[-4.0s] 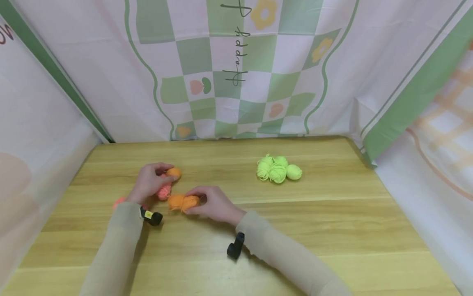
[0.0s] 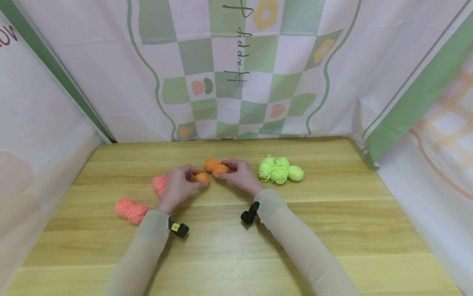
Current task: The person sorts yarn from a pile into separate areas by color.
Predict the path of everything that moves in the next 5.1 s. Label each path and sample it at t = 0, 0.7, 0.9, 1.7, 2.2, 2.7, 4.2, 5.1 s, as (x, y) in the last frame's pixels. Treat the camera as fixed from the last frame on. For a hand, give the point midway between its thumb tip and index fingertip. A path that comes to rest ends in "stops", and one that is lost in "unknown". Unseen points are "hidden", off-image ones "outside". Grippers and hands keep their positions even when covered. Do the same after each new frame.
small orange yarn ball: (201, 178) (206, 176) (207, 176) (207, 171) stops
left hand: (215, 178) (218, 176) (219, 175) (219, 169) (219, 169) (213, 166) (148, 188) (144, 198)
right hand: (228, 168) (228, 167) (228, 167) (229, 167) (230, 166) (230, 166) (220, 159) (180, 185)

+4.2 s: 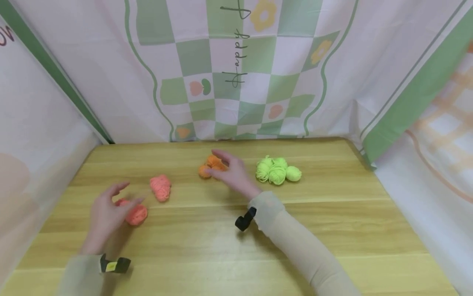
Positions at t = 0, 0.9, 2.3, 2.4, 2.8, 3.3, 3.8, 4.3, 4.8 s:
coral pink yarn skein: (160, 187) (160, 187) (163, 188) (164, 187) (169, 178) (189, 170) (232, 168) (243, 201) (240, 213)
coral pink yarn skein: (132, 212) (131, 212) (136, 206) (137, 206) (138, 204) stops
left hand: (146, 189) (142, 199) (152, 203) (152, 203) (152, 203) (153, 202) (153, 202) (153, 201) (155, 197)
right hand: (218, 159) (178, 185) (181, 186) (181, 186) (189, 178) (210, 170) (254, 170) (263, 200) (261, 214)

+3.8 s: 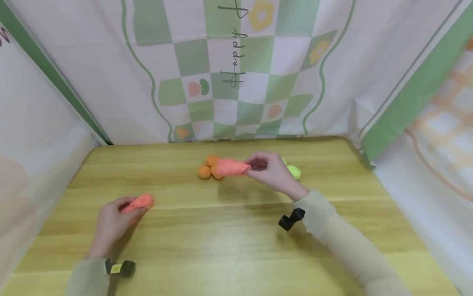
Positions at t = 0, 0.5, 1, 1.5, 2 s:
coral pink yarn skein: (231, 168) (242, 201) (240, 214) stops
coral pink yarn skein: (137, 206) (137, 206) (139, 205) (144, 196) (167, 194)
left hand: (152, 204) (152, 203) (154, 199) (157, 187) (182, 184)
right hand: (253, 169) (263, 200) (261, 214) stops

